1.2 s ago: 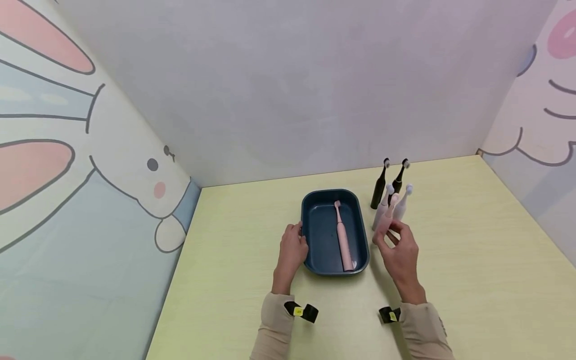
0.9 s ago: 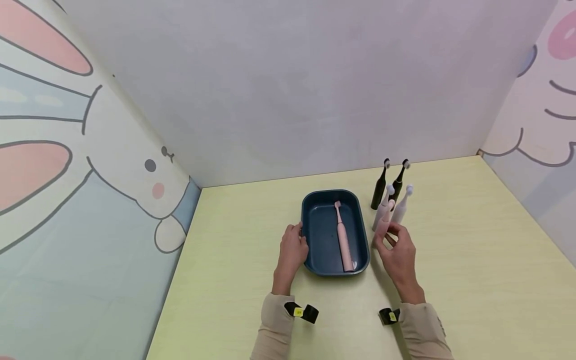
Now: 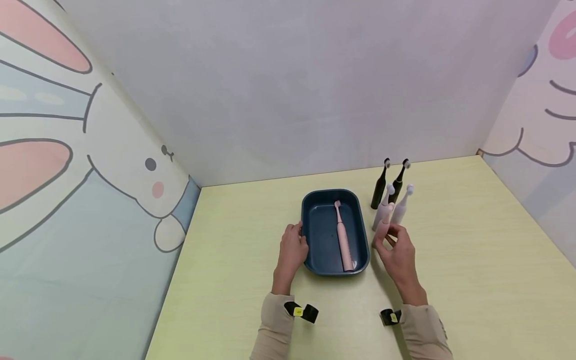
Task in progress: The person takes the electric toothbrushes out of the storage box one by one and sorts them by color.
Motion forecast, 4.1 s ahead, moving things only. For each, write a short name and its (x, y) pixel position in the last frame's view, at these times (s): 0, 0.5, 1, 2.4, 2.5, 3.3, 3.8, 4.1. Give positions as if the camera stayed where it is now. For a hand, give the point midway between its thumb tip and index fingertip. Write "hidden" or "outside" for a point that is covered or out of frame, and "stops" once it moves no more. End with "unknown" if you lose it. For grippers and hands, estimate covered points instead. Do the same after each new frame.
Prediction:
pink electric toothbrush: (343, 237) (343, 237) (343, 237) (341, 234) (341, 234) (336, 233) (330, 223) (331, 219)
right hand: (386, 234) (394, 239) (372, 245) (344, 240) (343, 240) (340, 242) (334, 231) (334, 227)

